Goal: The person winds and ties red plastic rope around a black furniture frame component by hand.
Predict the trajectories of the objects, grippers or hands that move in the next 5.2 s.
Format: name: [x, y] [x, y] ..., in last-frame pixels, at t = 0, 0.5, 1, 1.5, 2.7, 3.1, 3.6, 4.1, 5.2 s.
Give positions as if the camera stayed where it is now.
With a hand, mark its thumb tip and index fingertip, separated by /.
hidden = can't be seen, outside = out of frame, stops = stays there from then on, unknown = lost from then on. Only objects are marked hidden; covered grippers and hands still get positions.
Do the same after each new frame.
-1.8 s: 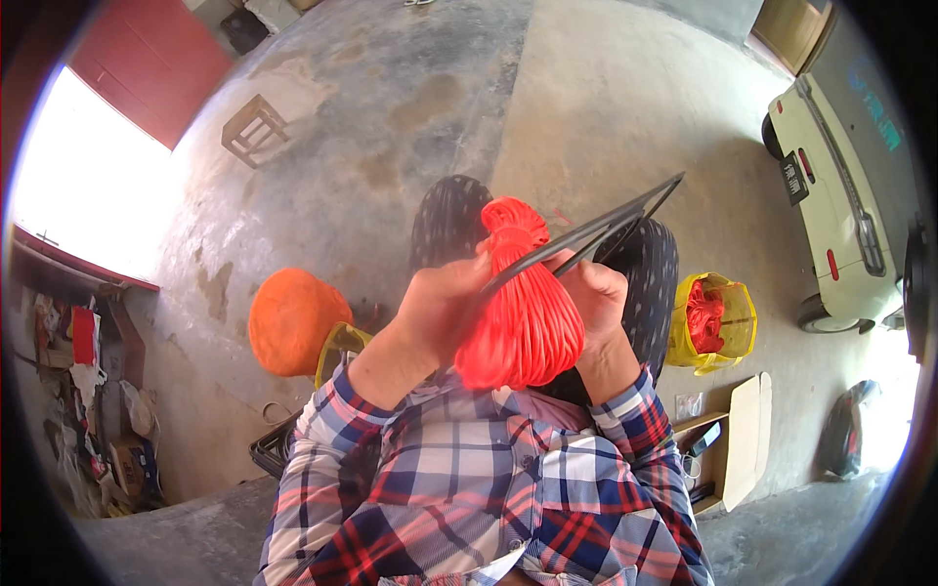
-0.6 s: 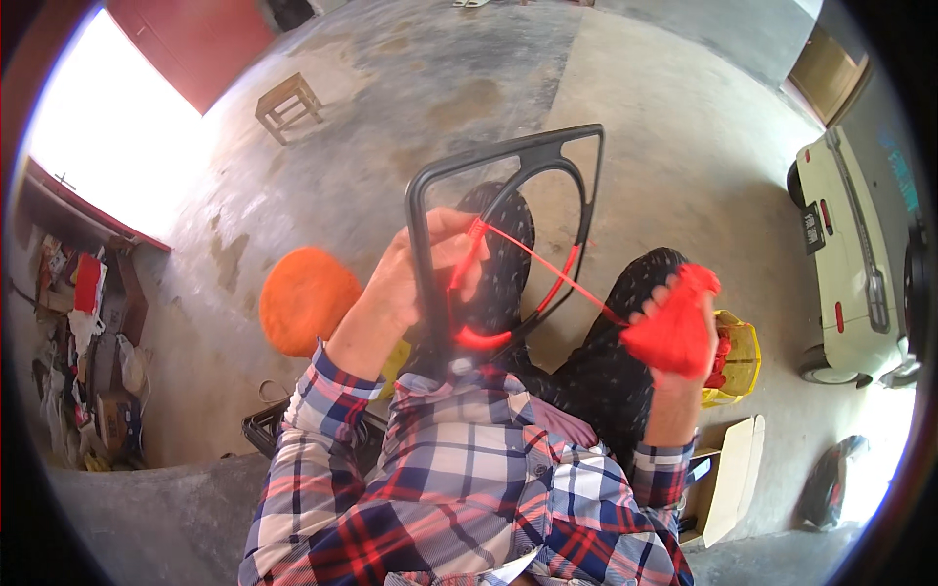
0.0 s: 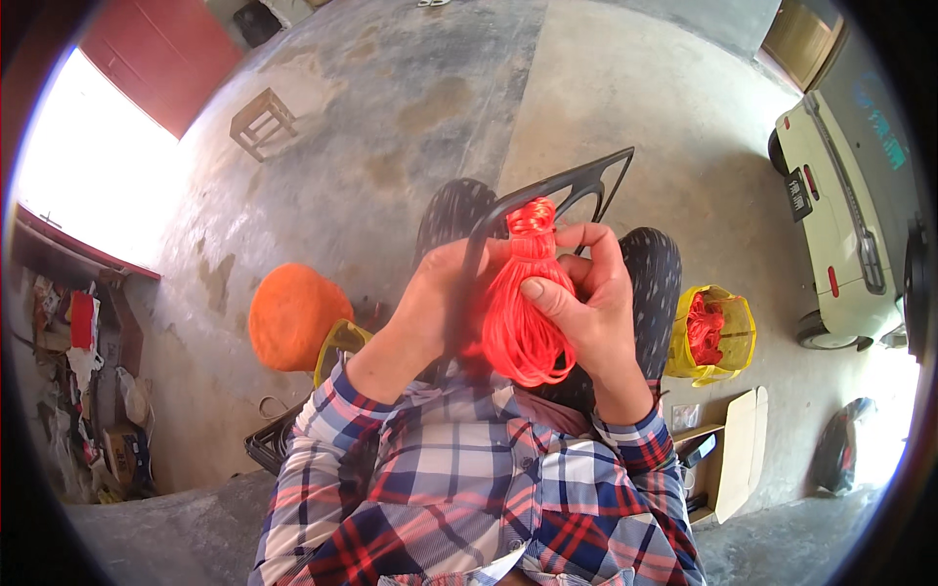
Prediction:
black plastic frame with inner ring: [528, 234] [565, 292] [526, 251] [498, 241] [497, 248] [510, 234] [550, 237] [530, 243] [507, 253]
bundle of red plastic rope: [528, 296] [518, 324] [612, 294] [638, 294] [654, 326] [549, 290] [511, 285] [490, 289] [618, 306]
left hand: [493, 247]/[521, 244] [488, 242]/[536, 257] [468, 234]/[501, 260] [453, 242]/[467, 224] [462, 256]/[469, 224] [456, 239]/[481, 229] [474, 250]/[497, 241] [455, 263]/[458, 264] [466, 256]/[488, 234]
right hand: [531, 277]/[546, 254] [578, 256]/[536, 254] [647, 267]/[612, 241] [671, 254]/[642, 254] [726, 275]/[677, 289] [573, 287]/[547, 240] [797, 366]/[581, 315] [741, 495]/outside [682, 252]/[628, 242]

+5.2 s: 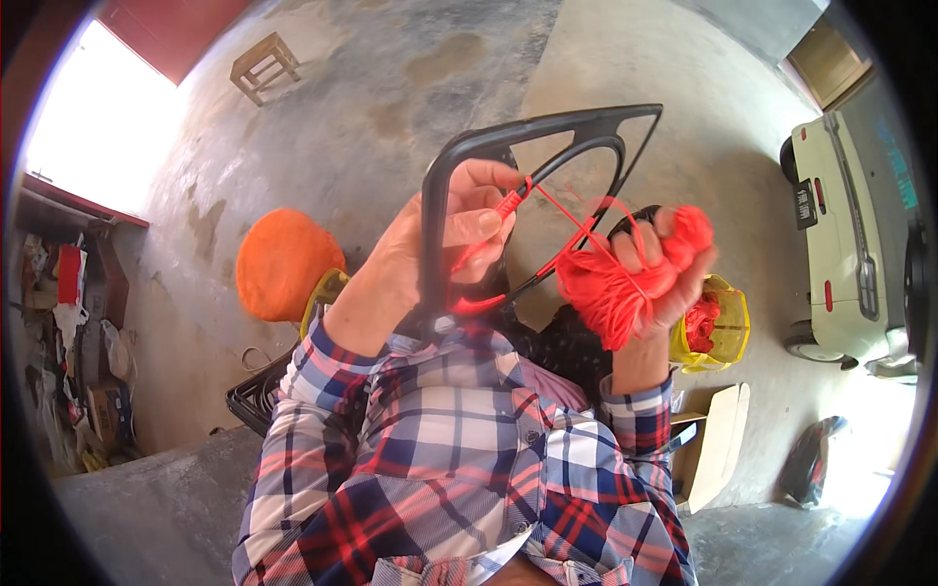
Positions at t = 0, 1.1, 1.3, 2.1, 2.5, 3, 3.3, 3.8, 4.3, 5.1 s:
black plastic frame with inner ring: [531, 208] [539, 185] [534, 184] [532, 181] [523, 179] [532, 179] [540, 194] [569, 220] [515, 197] [541, 184]
bundle of red plastic rope: [633, 278] [515, 224] [521, 220] [492, 217] [488, 226] [488, 221] [499, 232] [557, 169] [630, 280] [523, 224]
left hand: [489, 206]/[510, 186] [489, 199]/[510, 190] [503, 195]/[525, 185] [468, 194]/[489, 184] [455, 203]/[484, 178] [440, 192]/[484, 173] [445, 202]/[478, 198] [476, 163]/[549, 229] [482, 197]/[496, 166] [514, 207]/[524, 197]
right hand: [703, 233]/[651, 214] [780, 562]/[725, 535] [748, 553]/outside [773, 518]/[434, 544] [784, 412]/[581, 583] [524, 575]/[511, 550] [619, 219]/[599, 236] [612, 179]/[587, 157] [695, 247]/[651, 247] [540, 200]/[546, 181]

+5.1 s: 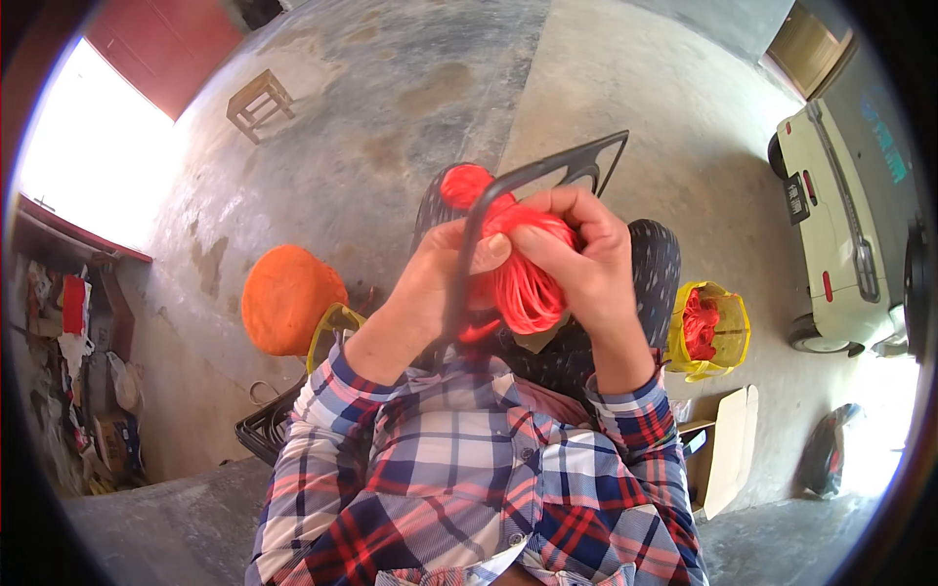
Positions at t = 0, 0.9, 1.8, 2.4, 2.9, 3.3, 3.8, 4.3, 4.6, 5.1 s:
black plastic frame with inner ring: [528, 212] [486, 218] [481, 226] [485, 232] [467, 230] [479, 221] [541, 225] [519, 230] [493, 222] [529, 224]
bundle of red plastic rope: [513, 252] [707, 342] [673, 322] [663, 310] [664, 331] [617, 282] [515, 273] [616, 277] [683, 330] [552, 285]
left hand: [504, 237]/[513, 225] [432, 204]/[459, 188] [423, 187]/[451, 195] [437, 206]/[457, 197] [433, 190]/[460, 225] [436, 207]/[470, 200] [483, 239]/[515, 227] [435, 209]/[509, 229] [461, 231]/[476, 190] [477, 217]/[514, 218]
right hand: [527, 228]/[533, 209] [770, 309]/[736, 314] [709, 280]/[679, 284] [688, 279]/[649, 263] [694, 301]/[655, 285] [641, 290]/[624, 240] [593, 225]/[570, 226] [652, 257]/[624, 222] [756, 300]/[714, 301] [562, 274]/[561, 219]

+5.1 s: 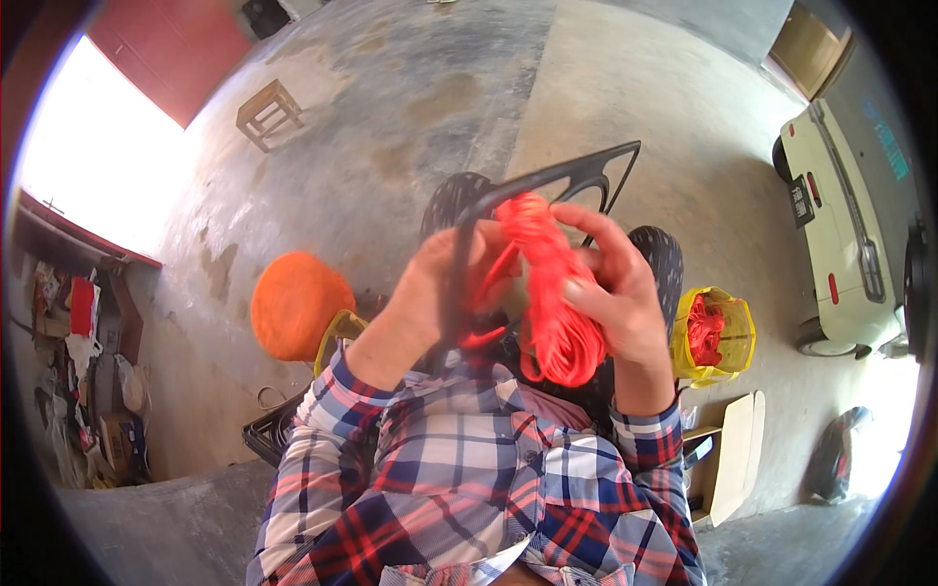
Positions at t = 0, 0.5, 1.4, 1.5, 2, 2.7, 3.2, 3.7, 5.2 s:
black plastic frame with inner ring: [531, 231] [567, 305] [476, 232] [489, 229] [529, 221] [520, 237] [512, 230] [551, 239] [493, 224]
bundle of red plastic rope: [553, 290] [567, 301] [670, 307] [645, 282] [520, 257] [656, 300] [585, 271] [546, 280] [596, 267]
left hand: [480, 225]/[516, 225] [525, 259]/[554, 270] [432, 226]/[444, 197] [440, 223]/[460, 203] [485, 231]/[508, 222] [481, 222]/[504, 215] [469, 227]/[492, 217] [549, 259]/[556, 241] [462, 218]/[471, 198]
right hand: [562, 279]/[562, 226] [599, 251]/[545, 224] [721, 262]/[678, 255] [683, 249]/[643, 235] [588, 233]/[580, 229] [714, 272]/[670, 236] [632, 257]/[603, 233] [563, 232]/[574, 224] [647, 241]/[623, 221]

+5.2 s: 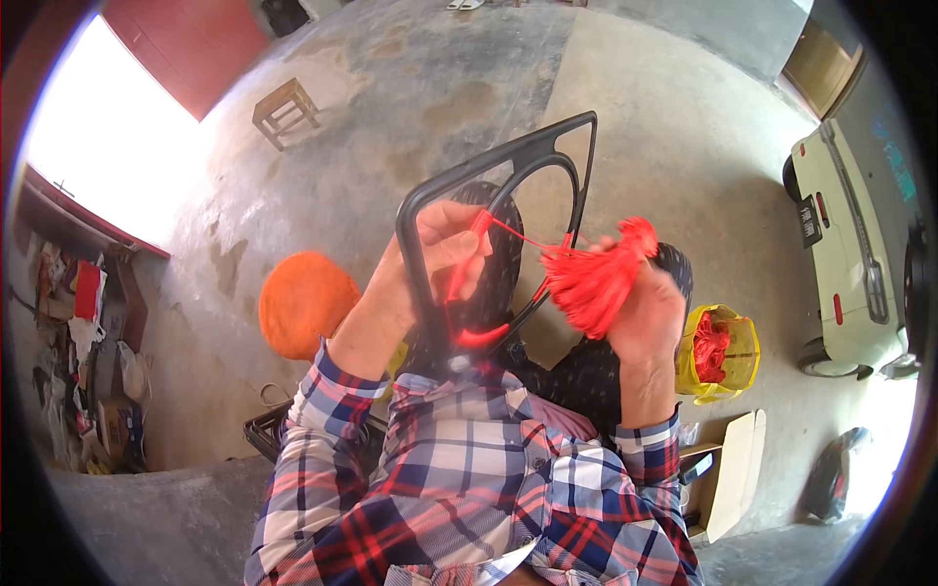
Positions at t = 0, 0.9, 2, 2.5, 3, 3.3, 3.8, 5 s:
black plastic frame with inner ring: [501, 234] [594, 300] [553, 243] [573, 274] [539, 255] [530, 242] [477, 237] [547, 262]
bundle of red plastic rope: [601, 278] [576, 263] [543, 268] [562, 227] [641, 280] [612, 274] [684, 303] [578, 241]
left hand: [471, 228]/[479, 209] [517, 279]/[558, 300] [541, 261]/[556, 247] [500, 228]/[561, 279] [506, 257]/[530, 245] [511, 253]/[526, 228] [436, 220]/[449, 192] [458, 222]/[540, 261]
right hand: [652, 253]/[629, 234] [628, 234]/[578, 207] [572, 252]/[572, 245] [624, 247]/[597, 215] [673, 268]/[645, 238] [667, 278]/[619, 229] [719, 264]/[692, 253] [638, 247]/[609, 221]

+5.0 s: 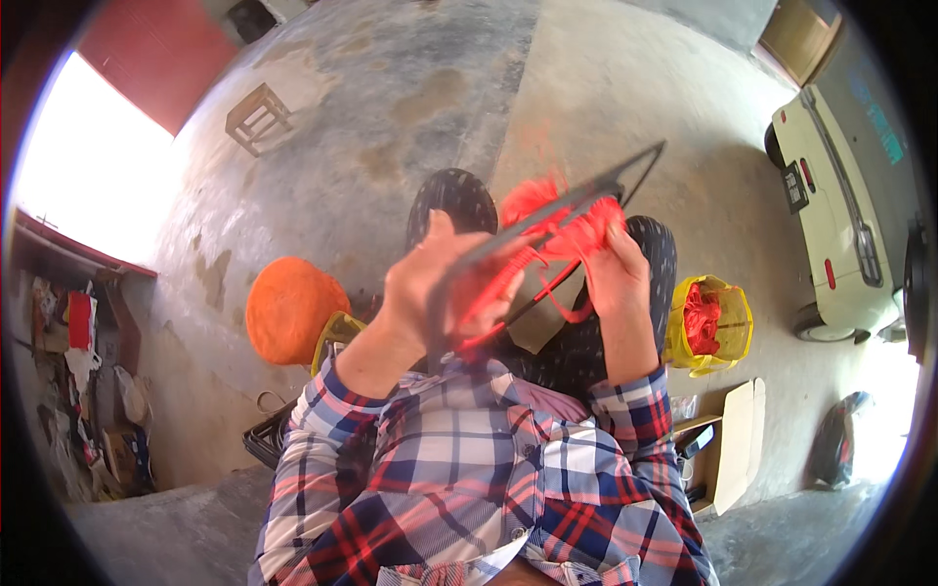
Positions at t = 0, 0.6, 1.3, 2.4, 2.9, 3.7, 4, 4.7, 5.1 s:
black plastic frame with inner ring: [528, 246] [454, 226] [539, 240] [451, 224] [492, 224] [533, 245] [477, 225] [556, 235] [528, 223]
bundle of red plastic rope: [561, 223] [711, 340] [534, 273] [715, 339] [588, 286] [577, 238] [704, 346] [544, 259] [504, 266]
left hand: [434, 211]/[521, 246] [417, 215]/[431, 180] [510, 258]/[530, 247] [411, 209]/[426, 172] [434, 205]/[484, 201] [454, 198]/[540, 246] [450, 216]/[468, 192] [499, 231]/[534, 225] [476, 236]/[511, 209]
right hand: [624, 227]/[592, 201] [764, 296]/[739, 309] [592, 240]/[578, 234] [763, 299]/[727, 314] [616, 287]/[589, 243] [628, 237]/[598, 212] [768, 315]/[731, 304] [550, 261]/[557, 227] [815, 478]/[685, 463]

